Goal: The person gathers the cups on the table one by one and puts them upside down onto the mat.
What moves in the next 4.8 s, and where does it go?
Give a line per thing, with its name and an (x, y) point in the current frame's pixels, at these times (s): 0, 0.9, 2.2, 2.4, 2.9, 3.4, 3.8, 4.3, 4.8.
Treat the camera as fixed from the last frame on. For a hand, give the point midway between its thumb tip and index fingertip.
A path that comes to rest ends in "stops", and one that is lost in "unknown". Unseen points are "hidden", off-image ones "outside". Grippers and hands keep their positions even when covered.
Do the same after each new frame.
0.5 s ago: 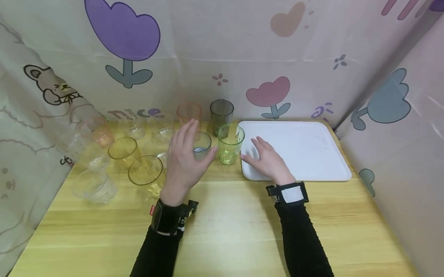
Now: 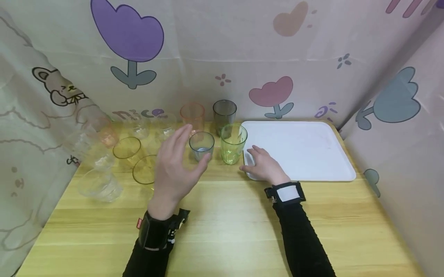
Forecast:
tall amber glass: (146, 173) (146, 173) (153, 177) (153, 177) (155, 176) (162, 169) (175, 159) (185, 153) (189, 153)
left hand: (202, 140) (143, 165) (153, 178) (153, 178) (156, 178) (161, 169) (172, 160) (182, 155) (184, 153)
right hand: (248, 160) (248, 168) (248, 169) (248, 169) (248, 169) (254, 153) (268, 130) (250, 133) (216, 153)

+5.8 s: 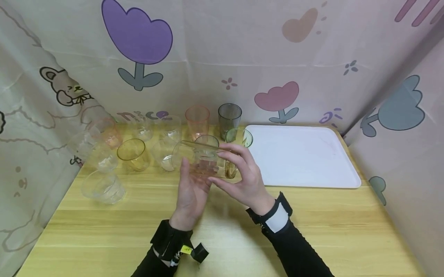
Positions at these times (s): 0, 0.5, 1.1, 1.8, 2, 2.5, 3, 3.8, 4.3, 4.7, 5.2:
tall amber glass: (209, 159) (226, 154) (269, 145) (281, 149) (279, 151) (287, 148) (309, 134) (329, 127) (328, 128) (329, 129) (333, 132)
left hand: (196, 157) (202, 160) (243, 175) (260, 188) (260, 188) (263, 186) (260, 186) stops
right hand: (216, 167) (240, 159) (290, 141) (284, 136) (282, 138) (294, 133) (320, 116) (344, 110) (343, 111) (344, 110) (329, 99)

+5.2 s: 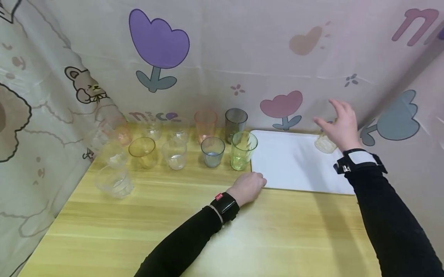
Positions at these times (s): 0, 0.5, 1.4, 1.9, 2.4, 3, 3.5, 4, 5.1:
clear glass tumbler: (175, 154) (175, 154) (175, 154) (175, 154) (175, 154) (175, 152) (174, 152) (176, 151) (212, 153)
left hand: (262, 189) (262, 194) (237, 187) (189, 159) (174, 158) (176, 156) (175, 156) (173, 153) (210, 154)
right hand: (330, 107) (293, 136) (260, 176) (260, 185) (260, 186) (260, 186) (260, 182) (260, 184) (252, 169)

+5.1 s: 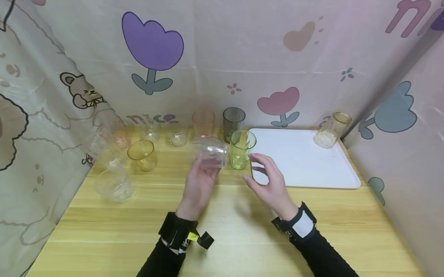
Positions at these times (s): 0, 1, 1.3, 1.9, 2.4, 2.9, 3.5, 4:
clear glass tumbler: (210, 153) (245, 165) (255, 162) (285, 151) (303, 150) (327, 144) (333, 149) (334, 152)
left hand: (209, 154) (243, 163) (250, 169) (267, 180) (264, 186) stops
right hand: (251, 167) (253, 171) (267, 167) (295, 152) (311, 146) (335, 138) (345, 140) (346, 144)

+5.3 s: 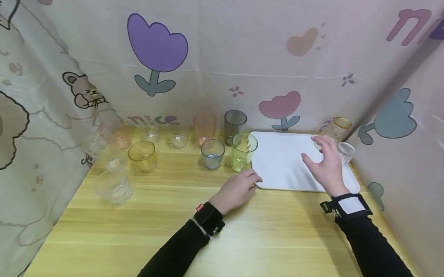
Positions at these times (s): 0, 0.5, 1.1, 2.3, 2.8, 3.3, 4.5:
short blue glass: (213, 154) (213, 154) (213, 154) (213, 153) (208, 154) (208, 153) (241, 166)
left hand: (262, 186) (222, 170) (204, 161) (213, 155) (209, 154) (205, 154) (239, 165)
right hand: (314, 147) (284, 167) (262, 187) (262, 188) (263, 188) (263, 188) (248, 172)

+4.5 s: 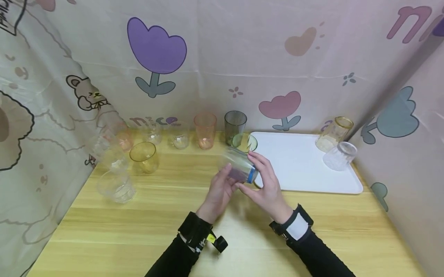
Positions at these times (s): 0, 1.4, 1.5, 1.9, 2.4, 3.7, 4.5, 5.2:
short blue glass: (240, 166) (297, 156) (303, 157) (320, 161) (339, 171) (347, 176) stops
left hand: (238, 165) (262, 185) (263, 186) (262, 186) (262, 187) (261, 187) (266, 186) (250, 158)
right hand: (247, 172) (306, 157) (311, 156) (327, 156) (350, 161) (361, 166) (314, 161) (269, 181)

